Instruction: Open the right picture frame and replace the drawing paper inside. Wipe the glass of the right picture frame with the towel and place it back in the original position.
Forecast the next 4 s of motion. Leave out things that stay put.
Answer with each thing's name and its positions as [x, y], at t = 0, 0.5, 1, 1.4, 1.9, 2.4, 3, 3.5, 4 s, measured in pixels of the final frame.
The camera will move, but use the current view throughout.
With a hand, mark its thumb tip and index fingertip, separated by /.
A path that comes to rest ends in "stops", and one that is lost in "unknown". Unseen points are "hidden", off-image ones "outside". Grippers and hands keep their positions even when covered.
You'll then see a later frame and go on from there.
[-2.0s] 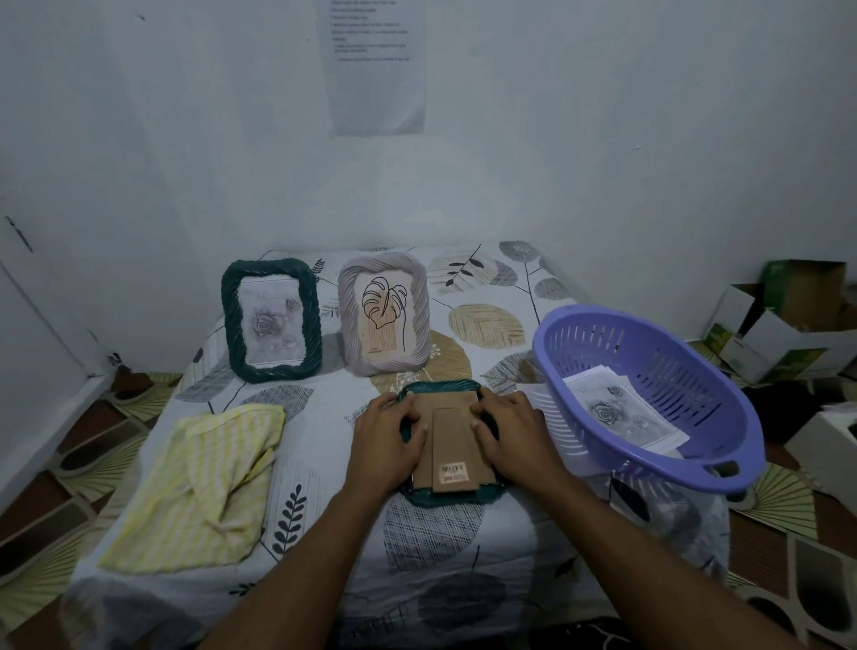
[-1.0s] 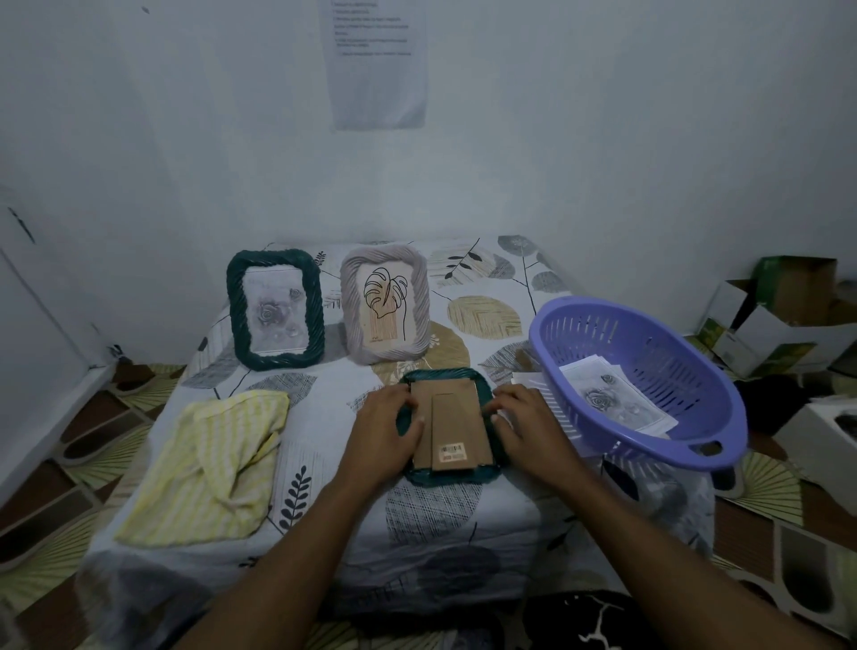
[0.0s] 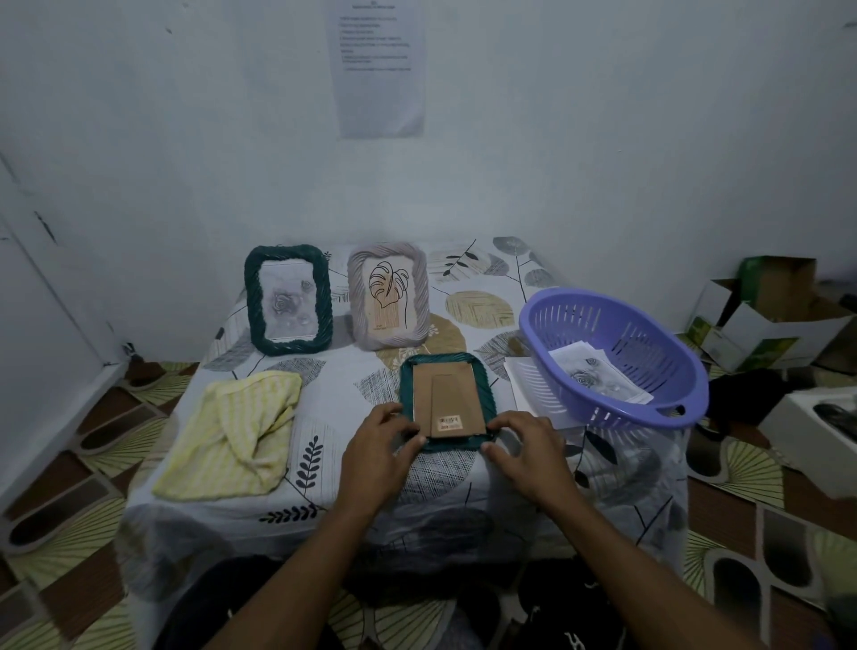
green picture frame with cat drawing: [447, 401] [446, 401] [448, 401] [447, 401] [448, 401] [448, 398] [419, 367] [409, 386] [416, 393]
yellow striped towel: [234, 436] [234, 436] [234, 436] [234, 436] [234, 436] [234, 436] [234, 436] [229, 440] [255, 444]
left hand: [422, 436]/[418, 425] [421, 435]/[421, 420] [420, 435]/[422, 422] [420, 439]/[409, 436] [421, 438]/[414, 440] [464, 386]/[448, 371] [391, 367]/[404, 343] [294, 386]/[263, 365] [298, 385]/[295, 379]
right hand: [482, 445]/[485, 427] [482, 441]/[475, 419] [485, 450]/[485, 432] [485, 449]/[485, 432] [483, 451]/[485, 435] [501, 382]/[488, 371] [452, 342]/[455, 341] [444, 357]/[434, 353] [447, 358]/[437, 354]

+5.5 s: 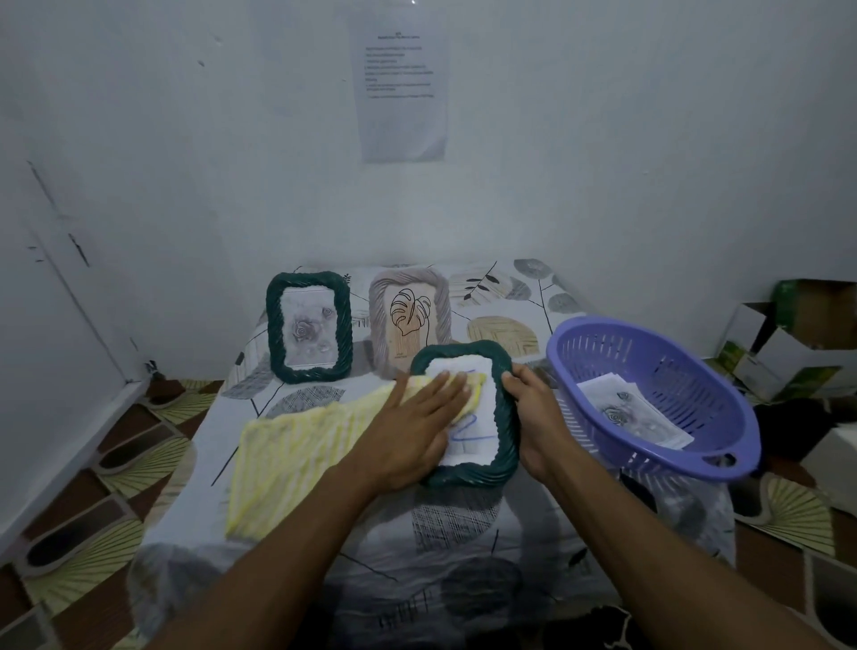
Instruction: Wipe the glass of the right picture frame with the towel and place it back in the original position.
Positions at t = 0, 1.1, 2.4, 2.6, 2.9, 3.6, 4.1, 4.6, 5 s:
green picture frame with cat drawing: [463, 414] [461, 406] [466, 387] [459, 395] [463, 386] [456, 386] [449, 405] [477, 406] [486, 393]
yellow striped towel: [328, 445] [328, 449] [352, 449] [347, 448] [343, 454] [327, 455] [324, 455] [337, 460] [331, 468]
left hand: [442, 426]/[465, 385] [448, 413]/[440, 369] [496, 464]/[501, 406] [490, 456]/[490, 398] [481, 472]/[484, 414] [438, 407]/[432, 363] [455, 406]/[442, 350] [462, 459]/[460, 403] [422, 443]/[419, 396]
right hand: [500, 377]/[486, 373] [501, 372]/[486, 367] [511, 357]/[494, 351] [504, 368]/[489, 363] [508, 355]/[494, 350] [497, 352]/[485, 348] [487, 368]/[473, 364] [518, 369]/[504, 366] [529, 358]/[514, 353]

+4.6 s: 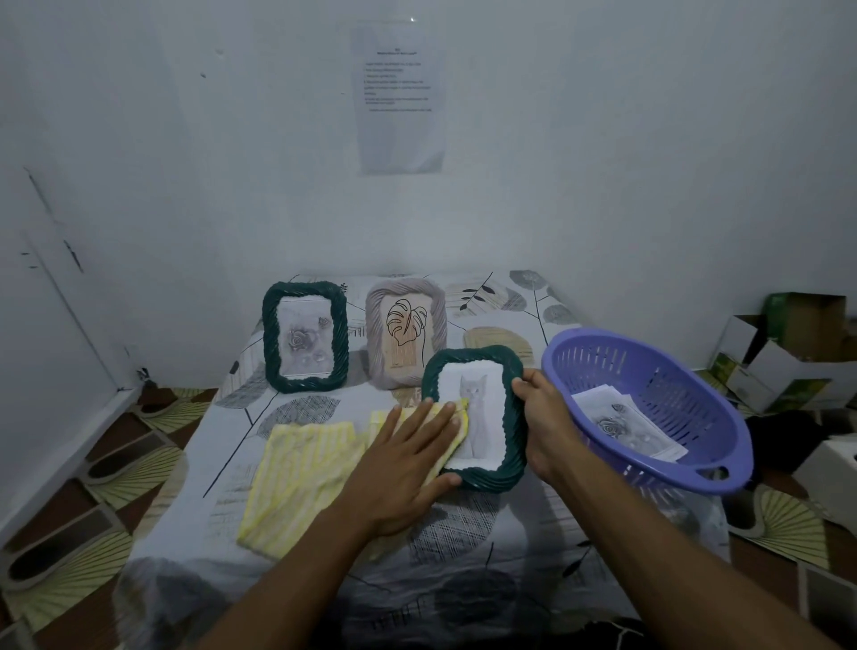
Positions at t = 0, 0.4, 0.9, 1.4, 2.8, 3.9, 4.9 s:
green picture frame with cat drawing: [473, 417] [482, 404] [483, 418] [474, 430] [448, 425] [505, 308] [501, 322]
yellow striped towel: [332, 472] [324, 480] [318, 480] [370, 467] [259, 485] [255, 466] [255, 466]
left hand: [457, 470]/[456, 414] [417, 454]/[415, 407] [368, 404]/[378, 400] [468, 429]/[484, 384] [322, 462]/[327, 429] [465, 296]/[473, 308] [463, 318]/[471, 319]
right hand: [513, 380]/[500, 377] [525, 369]/[510, 364] [525, 381]/[507, 375] [508, 390]/[490, 382] [495, 389]/[479, 382] [542, 270]/[527, 284] [531, 288]/[524, 300]

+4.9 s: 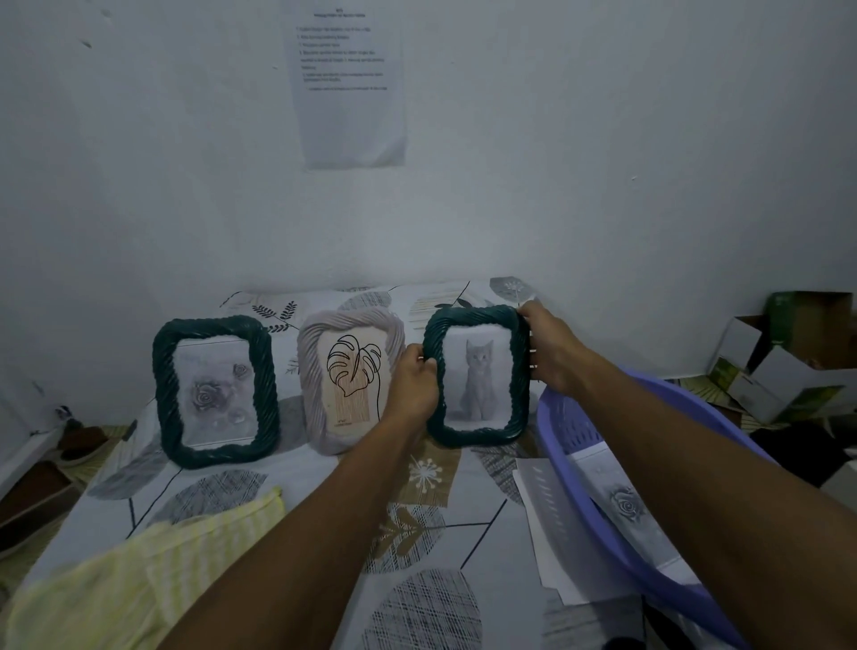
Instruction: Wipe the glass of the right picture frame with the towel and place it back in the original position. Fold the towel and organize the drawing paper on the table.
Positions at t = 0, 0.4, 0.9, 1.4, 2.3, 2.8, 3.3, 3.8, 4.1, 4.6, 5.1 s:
yellow striped towel: [141, 576] [141, 576] [141, 576] [139, 615] [326, 586] [421, 558] [412, 503] [385, 522] [342, 495] [265, 516] [307, 563]
left hand: [429, 358]/[440, 358] [424, 361]/[415, 337] [343, 563]/[340, 531] [239, 588]/[219, 532] [323, 543]/[328, 464] [381, 516]/[391, 446] [285, 508]/[281, 519] [316, 420]/[332, 326] [230, 378]/[233, 385] [9, 348]/[15, 365] [268, 407]/[268, 445]
right hand: [516, 315]/[508, 332] [521, 307]/[522, 302] [425, 554]/[423, 535] [414, 586]/[419, 528] [401, 448]/[393, 448] [410, 385]/[406, 393] [485, 343]/[481, 359] [337, 409]/[317, 417] [409, 526]/[402, 513] [484, 470]/[493, 477] [382, 472]/[347, 469]

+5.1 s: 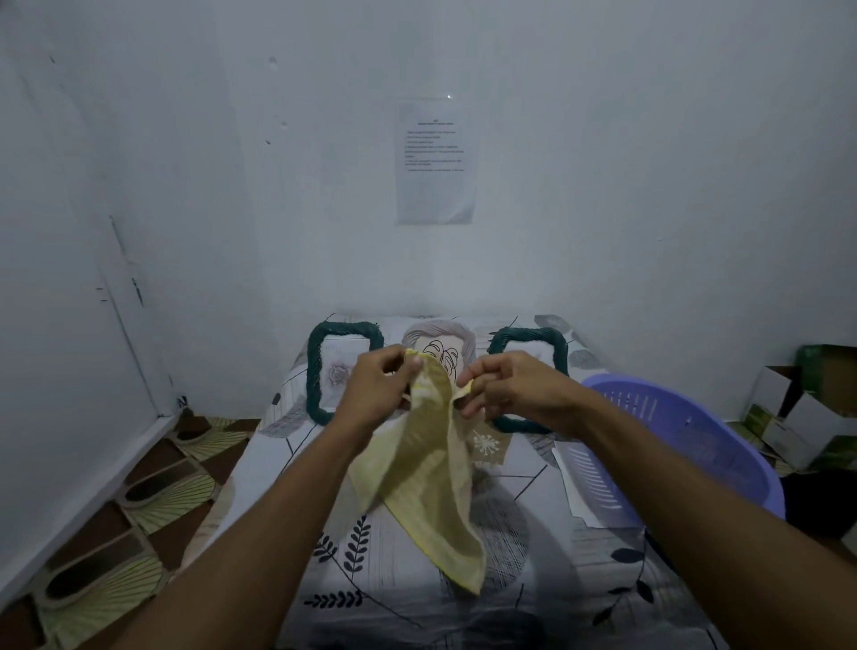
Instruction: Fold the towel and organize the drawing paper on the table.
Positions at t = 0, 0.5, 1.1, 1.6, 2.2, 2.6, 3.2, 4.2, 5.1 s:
yellow striped towel: [423, 462] [432, 472] [381, 452] [365, 449] [406, 447] [447, 382] [449, 401] [501, 419] [442, 384]
left hand: [419, 357]/[418, 378] [458, 384]/[466, 374] [391, 352]/[386, 364] [393, 348]/[391, 362] [372, 342]/[370, 357] [383, 313]/[384, 317] [381, 317]/[382, 323] [472, 327]/[470, 316] [343, 302]/[343, 311]
right hand: [481, 396]/[462, 392] [463, 375]/[465, 374] [455, 429]/[445, 406] [425, 465]/[405, 446] [487, 386]/[497, 388] [521, 325]/[523, 308] [519, 320]/[528, 324] [466, 317]/[476, 313] [535, 345]/[530, 352]

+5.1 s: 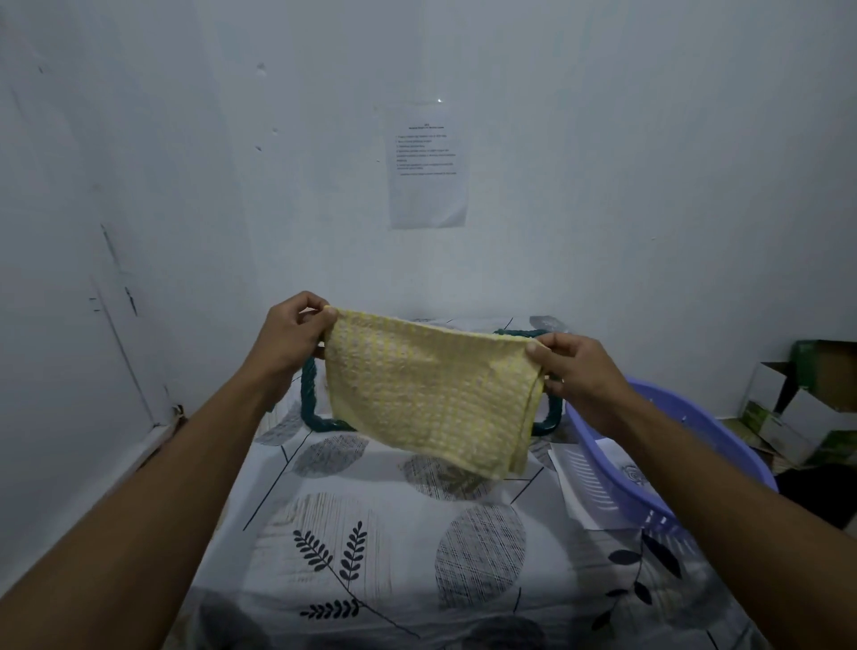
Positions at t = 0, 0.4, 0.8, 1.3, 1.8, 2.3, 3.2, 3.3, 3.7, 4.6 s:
yellow striped towel: [435, 389] [431, 395] [444, 433] [438, 446] [425, 453] [427, 427] [448, 494] [446, 484] [449, 470] [466, 481]
left hand: [334, 309]/[334, 318] [331, 314]/[329, 322] [393, 353]/[389, 362] [446, 368]/[447, 367] [431, 383]/[431, 368] [391, 370]/[401, 365] [415, 492]/[411, 495] [412, 462]/[408, 469] [416, 432]/[410, 423] [454, 484]/[449, 451]
right hand: [527, 347]/[523, 354] [533, 335]/[529, 328] [490, 363]/[497, 364] [461, 373]/[453, 368] [466, 400]/[458, 388] [474, 389]/[478, 383] [491, 502]/[493, 494] [484, 476]/[486, 469] [480, 471]/[482, 441] [476, 477]/[474, 448]

